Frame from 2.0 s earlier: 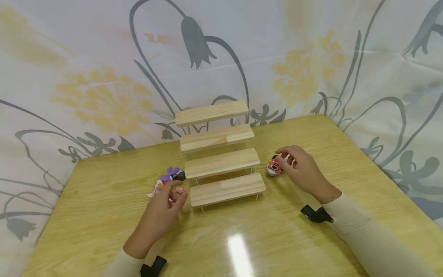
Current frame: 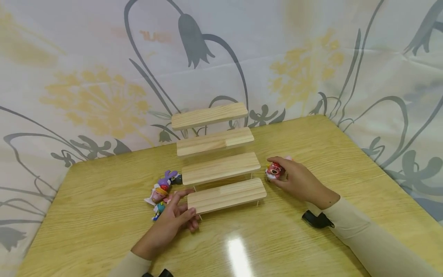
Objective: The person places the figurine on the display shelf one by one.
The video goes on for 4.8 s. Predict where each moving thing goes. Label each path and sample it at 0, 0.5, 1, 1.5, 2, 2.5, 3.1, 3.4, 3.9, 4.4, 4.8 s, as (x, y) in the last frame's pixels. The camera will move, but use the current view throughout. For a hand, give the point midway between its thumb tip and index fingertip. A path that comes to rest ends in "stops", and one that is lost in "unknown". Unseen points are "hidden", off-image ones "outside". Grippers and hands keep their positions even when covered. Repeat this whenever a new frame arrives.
pink bear figurine with red hat: (274, 172) (273, 171) (272, 167) (274, 160) (270, 158) (267, 156) (254, 152) (240, 149) (216, 140) (199, 134) (191, 135)
right hand: (269, 170) (271, 171) (272, 166) (274, 159) (270, 157) (267, 155) (253, 151) (240, 149) (215, 139) (198, 133) (191, 134)

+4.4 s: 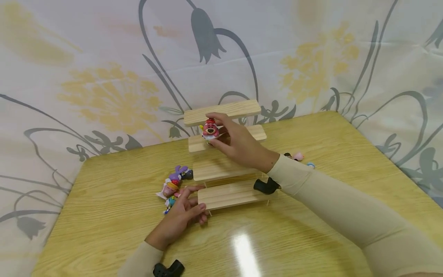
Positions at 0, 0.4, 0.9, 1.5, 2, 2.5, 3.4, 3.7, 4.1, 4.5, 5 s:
pink bear figurine with red hat: (210, 130) (202, 131) stops
right hand: (210, 129) (203, 130) (200, 128) (211, 126) (231, 133) (255, 146) (287, 146) (289, 148) (290, 151) (288, 154) (286, 157)

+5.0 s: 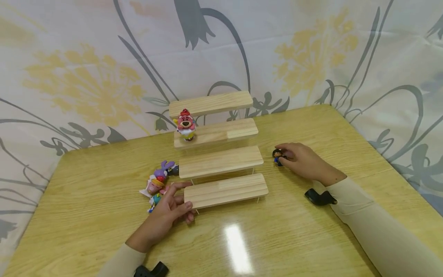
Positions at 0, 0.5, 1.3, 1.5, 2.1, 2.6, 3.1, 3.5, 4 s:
toy person in blue shirt: (279, 157) (279, 160) (280, 157) (278, 153) (277, 149) (274, 150) (270, 154) (262, 151) (247, 142)
right hand: (278, 152) (276, 156) (275, 155) (274, 150) (273, 147) (272, 148) (268, 153) (259, 150) (244, 139)

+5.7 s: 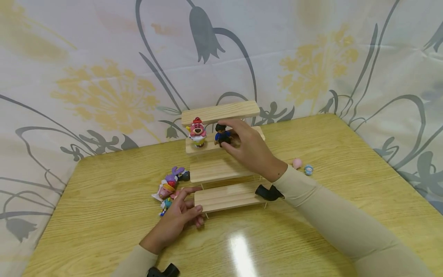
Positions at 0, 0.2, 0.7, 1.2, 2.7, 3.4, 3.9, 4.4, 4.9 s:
round pink rabbit figurine: (297, 164) (297, 164) (297, 164) hidden (297, 163) (297, 162) (297, 160) (295, 159) (291, 156)
right hand: (222, 134) (223, 134) (238, 143) (270, 148) (294, 163) (295, 164) (296, 161) (292, 158) (288, 157)

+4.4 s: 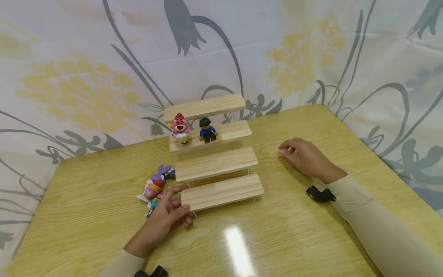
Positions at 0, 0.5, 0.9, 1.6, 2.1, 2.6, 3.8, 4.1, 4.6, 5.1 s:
round pink rabbit figurine: (283, 152) (279, 149) (275, 146) (248, 131) (231, 129) (227, 130) stops
right hand: (280, 152) (277, 151) (274, 146) (249, 128) (232, 124) (228, 124) (227, 122) (238, 124) (260, 136) (288, 143)

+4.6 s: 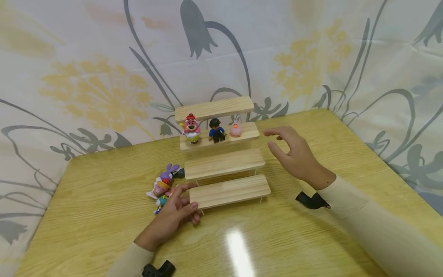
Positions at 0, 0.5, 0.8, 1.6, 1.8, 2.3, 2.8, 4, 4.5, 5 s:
small light blue figurine: hidden (304, 166) (304, 166) (303, 166) (303, 165) (301, 165) (301, 166) (289, 157) (278, 143) (267, 133)
right hand: (268, 137) (294, 145) (301, 150) (301, 161) (301, 163) (302, 165) (301, 166) (289, 158) (278, 143) (266, 133)

